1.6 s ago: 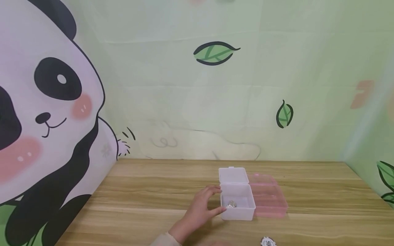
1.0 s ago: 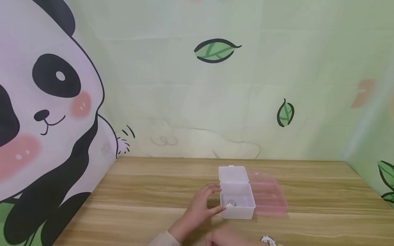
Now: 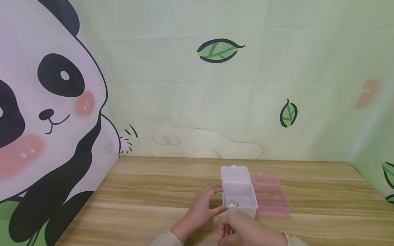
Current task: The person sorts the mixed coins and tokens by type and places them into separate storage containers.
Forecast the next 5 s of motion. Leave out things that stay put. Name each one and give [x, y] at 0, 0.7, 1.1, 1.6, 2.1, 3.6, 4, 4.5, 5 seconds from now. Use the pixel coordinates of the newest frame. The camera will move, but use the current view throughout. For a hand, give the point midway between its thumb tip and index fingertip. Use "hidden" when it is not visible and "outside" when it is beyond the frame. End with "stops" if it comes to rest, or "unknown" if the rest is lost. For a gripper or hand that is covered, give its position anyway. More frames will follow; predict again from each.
silver coin: hidden [231, 211] [233, 201] [229, 199] hidden hidden [235, 201] stops
left hand: [221, 192] [221, 193] [222, 192] [222, 192] [222, 193] [222, 192] [222, 193] [222, 190] [234, 201]
right hand: [217, 232] [227, 203] [229, 195] [226, 192] [224, 195] [226, 192] [229, 188] [235, 188] [245, 186]

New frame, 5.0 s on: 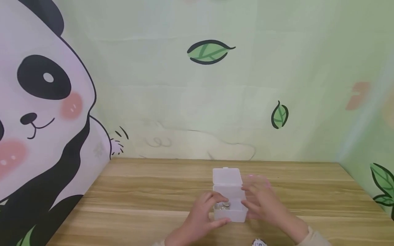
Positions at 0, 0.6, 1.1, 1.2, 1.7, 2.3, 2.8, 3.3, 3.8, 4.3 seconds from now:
green poker chip: hidden hidden hidden hidden hidden hidden [251, 242] [255, 222] [253, 204] [256, 197]
left hand: [224, 204] [237, 227] [241, 234] [242, 236] [242, 240] [241, 237] [242, 226] [248, 214] [246, 198] [250, 192]
right hand: [236, 189] [254, 190] [263, 192] stops

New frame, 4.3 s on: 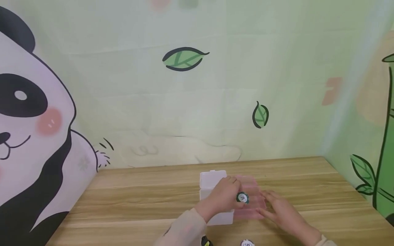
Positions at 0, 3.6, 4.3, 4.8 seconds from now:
green poker chip: [243, 197] [238, 209] stops
red poker chip: hidden hidden [248, 245] [244, 225]
left hand: [236, 194] outside [241, 235] [237, 218]

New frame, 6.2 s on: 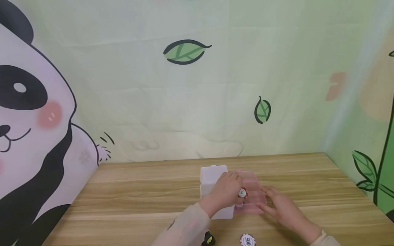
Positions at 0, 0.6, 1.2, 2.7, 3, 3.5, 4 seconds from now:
left hand: [236, 186] [238, 185] [239, 190] [241, 229] [239, 229] stops

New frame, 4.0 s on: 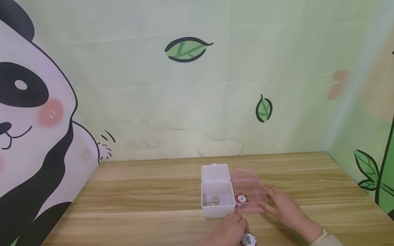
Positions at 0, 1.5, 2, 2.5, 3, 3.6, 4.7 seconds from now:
white 500 poker chip: [249, 240] [248, 205] [246, 193] [245, 197] [245, 205] stops
left hand: [239, 230] [239, 199] [238, 188] [238, 186] [240, 188] [244, 197] [255, 240]

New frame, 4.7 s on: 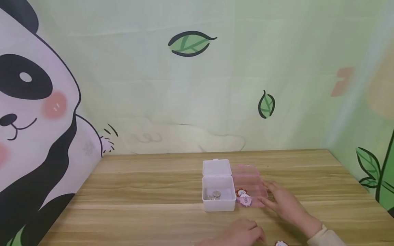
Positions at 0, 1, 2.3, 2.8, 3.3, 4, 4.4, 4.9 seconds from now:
blue 10 poker chip: hidden hidden [257, 234] [252, 208] [247, 193] [245, 191] stops
left hand: [255, 234] [259, 245] [251, 225] [245, 201] [240, 188] [239, 183] [241, 184] [250, 190]

